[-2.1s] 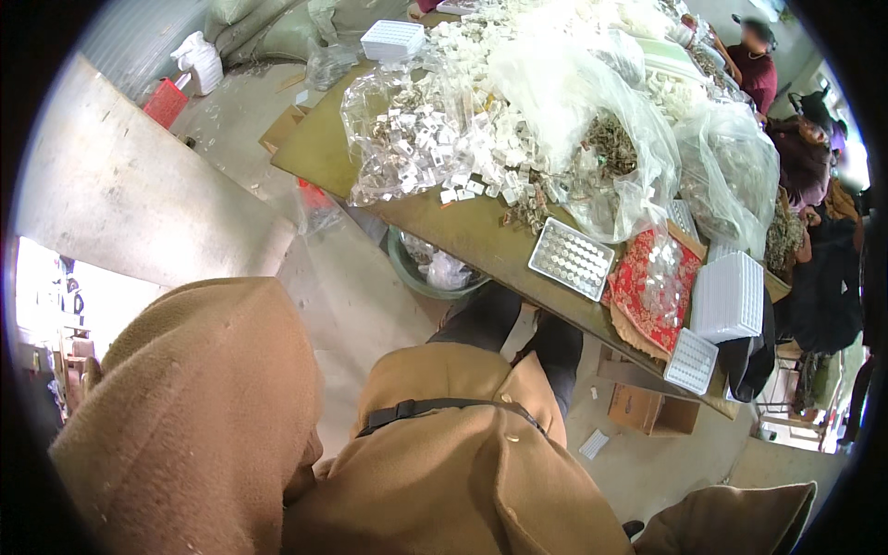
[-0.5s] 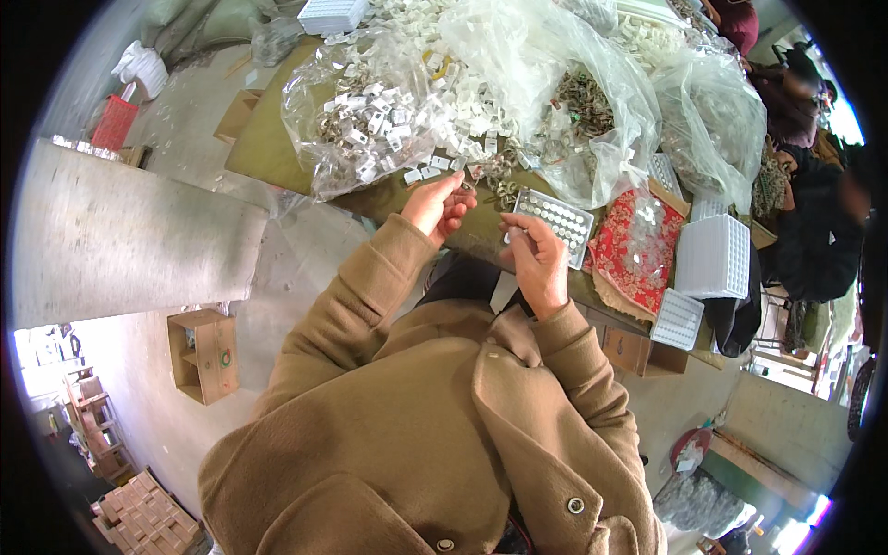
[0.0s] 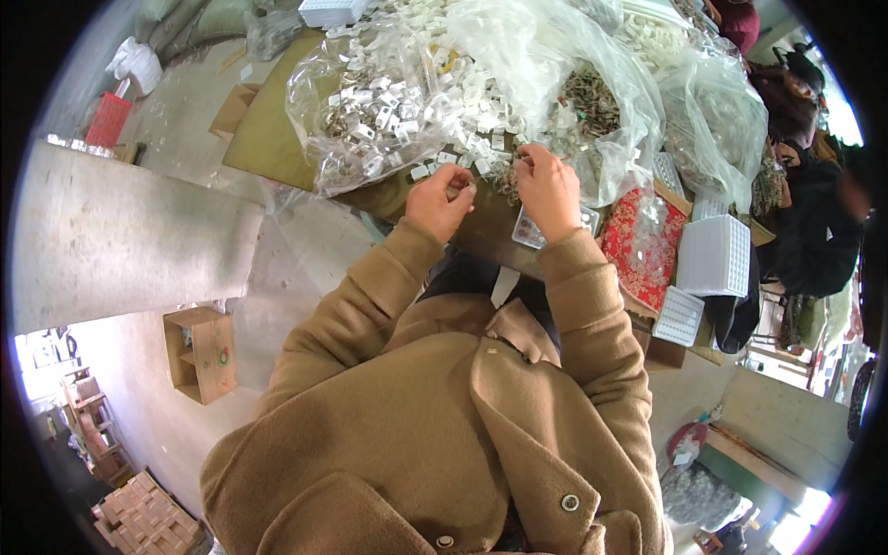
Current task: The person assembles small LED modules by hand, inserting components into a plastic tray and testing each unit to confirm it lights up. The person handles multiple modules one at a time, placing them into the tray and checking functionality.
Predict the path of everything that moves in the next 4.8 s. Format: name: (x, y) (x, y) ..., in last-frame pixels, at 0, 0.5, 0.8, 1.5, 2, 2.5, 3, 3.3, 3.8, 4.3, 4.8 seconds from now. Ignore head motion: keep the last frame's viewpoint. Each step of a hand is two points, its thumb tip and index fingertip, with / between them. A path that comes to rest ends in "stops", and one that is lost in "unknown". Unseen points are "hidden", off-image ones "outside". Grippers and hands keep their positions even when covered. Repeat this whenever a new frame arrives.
coiled LED wire with small circuit board: hidden (513, 164) (505, 160) (521, 146) (496, 154) (499, 160) (487, 154) (466, 171) (549, 258) (566, 269) (556, 279)
left hand: (473, 188)/(470, 178) (471, 177)/(473, 175) (465, 152)/(469, 147) (476, 161)/(466, 143) (495, 162)/(494, 152) (491, 170)/(493, 155) (468, 161)/(469, 153) (466, 172)/(465, 156) (535, 266)/(545, 250) (558, 278)/(560, 274) (540, 286)/(541, 283)
right hand: (521, 163)/(522, 153) (512, 160)/(514, 149) (513, 157)/(508, 145) (531, 142)/(527, 130) (512, 162)/(511, 148) (516, 166)/(523, 156) (528, 166)/(531, 154) (582, 172)/(590, 167) (544, 267)/(554, 268) (572, 276)/(578, 271) (572, 274)/(577, 272)

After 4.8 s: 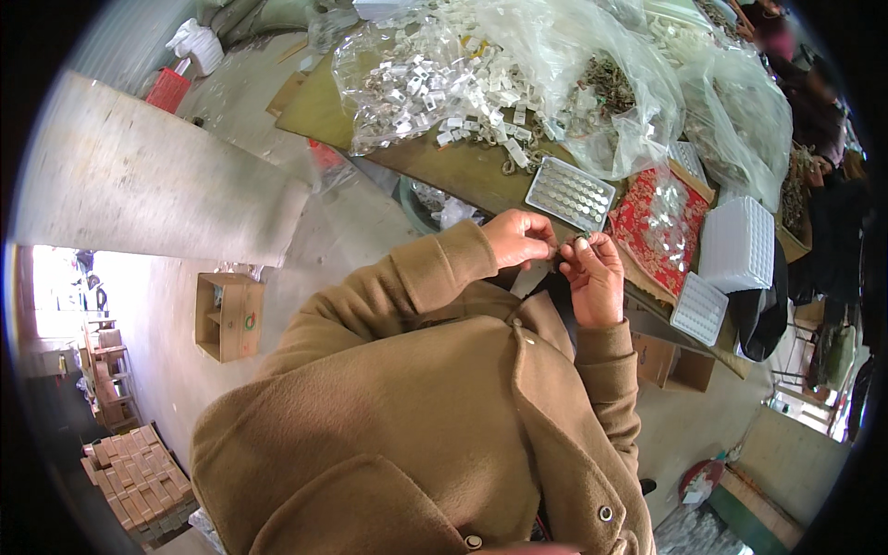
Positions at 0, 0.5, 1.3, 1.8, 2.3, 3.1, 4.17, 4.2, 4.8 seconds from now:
coiled LED wire with small circuit board: (568, 246) (559, 235) (514, 227) (538, 253) (546, 235) (569, 223) (546, 283) (548, 285) (554, 256)
white hinged plastic battery case: hidden (452, 139) (504, 170) (543, 186) (559, 199) (534, 188) (542, 251) (543, 250) (545, 217)
left hand: (551, 252)/(554, 251) (452, 148)/(448, 134) (492, 183)/(504, 171) (527, 203)/(540, 186) (540, 214)/(549, 200) (517, 181)/(533, 187) (539, 257)/(549, 254) (539, 260)/(549, 258) (537, 229)/(544, 228)
right hand: (584, 241)/(588, 239) (556, 240)/(561, 238) (533, 193)/(534, 195) (550, 212)/(554, 212) (551, 218)/(553, 219) (556, 221)/(565, 212) (608, 221)/(610, 217) (606, 220)/(609, 215) (598, 219)/(597, 211)

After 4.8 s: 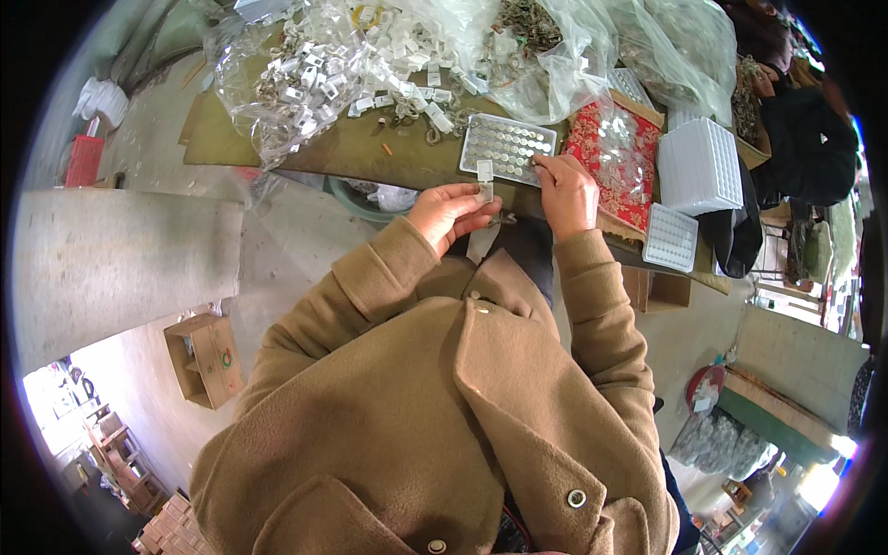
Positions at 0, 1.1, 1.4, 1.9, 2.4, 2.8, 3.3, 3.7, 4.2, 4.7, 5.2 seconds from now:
coiled LED wire with small circuit board: (505, 218) (500, 234) (490, 229) (491, 238) (501, 232) (498, 227) (508, 234) (506, 234) (502, 234) (497, 233) (493, 232)
white hinged plastic battery case: (486, 179) (489, 195) (490, 191) (495, 186) (496, 184) (482, 180) (500, 185) (502, 188) (495, 186) (499, 190) (493, 193)
silver button cell battery: (533, 162) (488, 206) (486, 200) (493, 194) hidden hidden hidden hidden hidden hidden hidden
silver button cell battery: hidden hidden hidden hidden hidden (520, 165) (507, 193) (496, 201) (489, 196) hidden hidden
left hand: (480, 194)/(487, 191) (483, 210)/(490, 203) (483, 205)/(488, 198) (483, 197)/(493, 193) (486, 196)/(493, 195) (480, 190)/(484, 197) (494, 202)/(501, 200) (497, 206)/(504, 200) (488, 205)/(493, 195) (477, 191)/(497, 191) (473, 190)/(482, 196)
right hand: (543, 168)/(541, 160) (502, 210)/(503, 204) (496, 204)/(499, 199) (507, 198)/(503, 192) (522, 197)/(519, 187) (522, 170)/(525, 164) (515, 195)/(519, 185) (514, 205)/(510, 201) (499, 199)/(503, 190) (502, 187)/(486, 190) (498, 191)/(479, 177)

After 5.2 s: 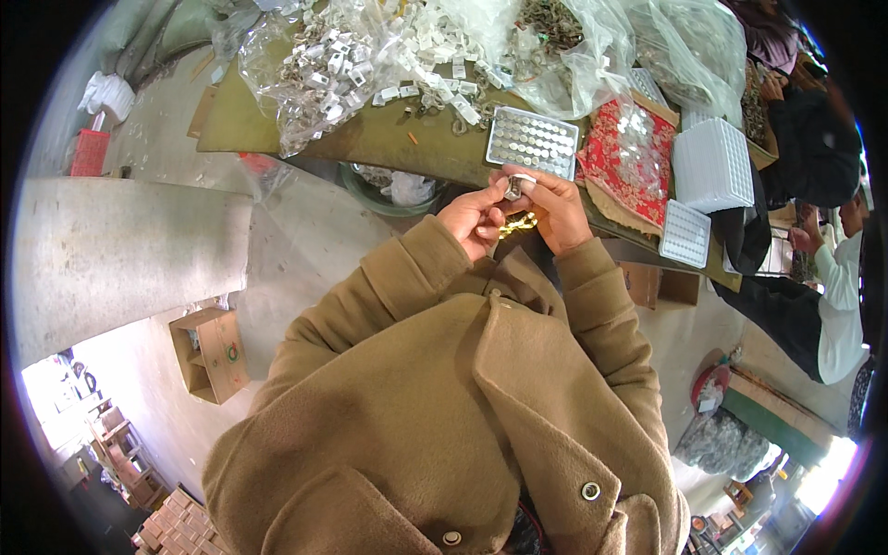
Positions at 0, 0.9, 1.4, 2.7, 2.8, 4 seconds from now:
coiled LED wire with small circuit board: (518, 223) (549, 241) (531, 238) (579, 215) (582, 216) (542, 220)
white hinged plastic battery case: (518, 185) (562, 215) (565, 200) (604, 178) (606, 178) (570, 180)
small clear plastic pull tab: hidden hidden (614, 148) (627, 178) (627, 178) hidden
left hand: (498, 182)/(505, 188) (559, 219)/(566, 214) (564, 200)/(572, 205) (592, 169)/(601, 178) (595, 170)/(605, 178) (559, 174)/(566, 182)
right hand: (523, 183)/(504, 168) (623, 190)/(620, 182) (617, 150)/(619, 148) (636, 177)/(633, 169) (634, 178)/(631, 171) (627, 179)/(623, 181)

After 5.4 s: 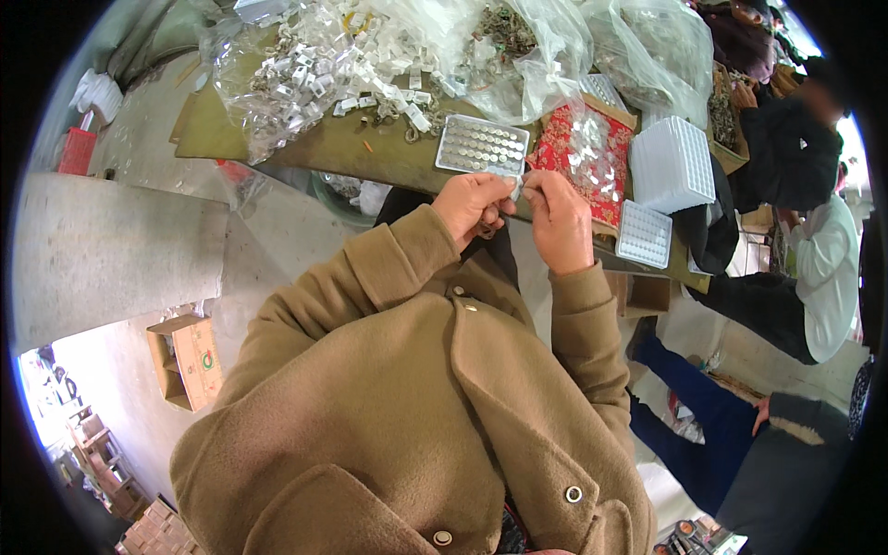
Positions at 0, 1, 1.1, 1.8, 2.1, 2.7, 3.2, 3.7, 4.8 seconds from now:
coiled LED wire with small circuit board: (486, 230) (428, 217) (424, 219) (422, 207) (408, 205) hidden hidden hidden hidden
white hinged plastic battery case: (515, 189) (449, 171) (443, 165) (409, 173) (400, 173) hidden hidden hidden hidden
coiled LED wire with small circuit board: hidden hidden hidden (445, 115) (442, 111) (431, 108) (459, 145) (473, 155) (429, 191)
left hand: (510, 183)/(509, 195) (447, 168)/(451, 180) (435, 159)/(443, 170) (412, 154)/(424, 155) (407, 151)/(417, 151) (409, 112)/(417, 101) (448, 153)/(450, 151) (464, 165)/(464, 160) (373, 119)/(374, 124)
right hand: (532, 190)/(533, 188) (467, 166)/(465, 160) (472, 143)/(471, 136) (459, 115)/(456, 112) (456, 111)/(458, 106) (451, 122)/(450, 111) (464, 150)/(464, 124) (478, 155)/(483, 149) (445, 160)/(451, 160)

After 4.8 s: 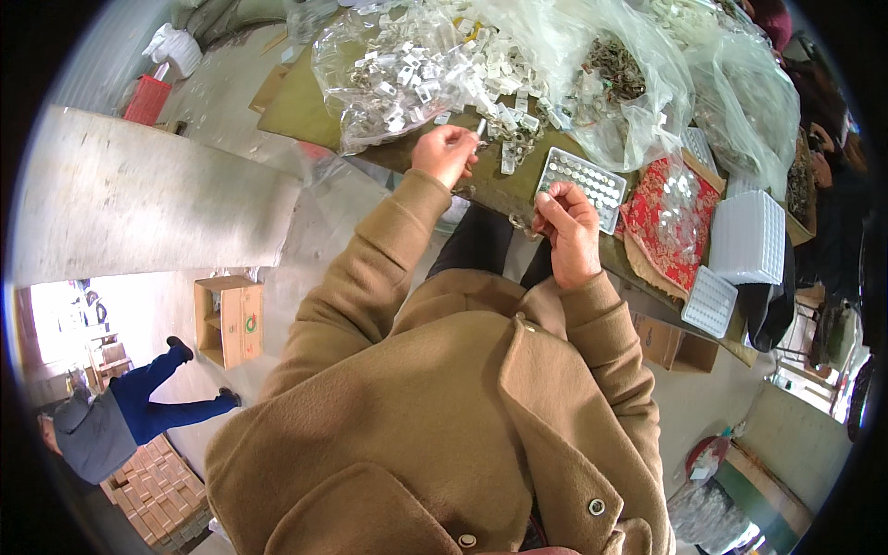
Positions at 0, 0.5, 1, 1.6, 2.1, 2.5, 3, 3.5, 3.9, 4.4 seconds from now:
coiled LED wire with small circuit board: (523, 223) (523, 243) (526, 258) (548, 258) (575, 246) (586, 244) (547, 237) (516, 273) (515, 278) (533, 257)
white hinged plastic battery case: (480, 132) (517, 176) (552, 194) (568, 203) (553, 197) (557, 190) (533, 203) (530, 211) (543, 211) (545, 205)
left hand: (474, 135)/(473, 139) (505, 192)/(518, 179) (532, 207)/(541, 186) (550, 219)/(556, 203) (551, 202)/(554, 196) (544, 189)/(561, 190) (517, 204)/(529, 207) (527, 223)/(533, 216) (532, 224)/(541, 220) (535, 219)/(542, 215)
right hand: (544, 196)/(549, 197) (543, 202)/(545, 204) (549, 222)/(551, 222) (560, 223)/(562, 224) (586, 227)/(584, 218) (590, 228)/(596, 223) (562, 244)/(559, 238) (592, 208)/(592, 203) (585, 208)/(588, 203) (581, 208)/(584, 201)

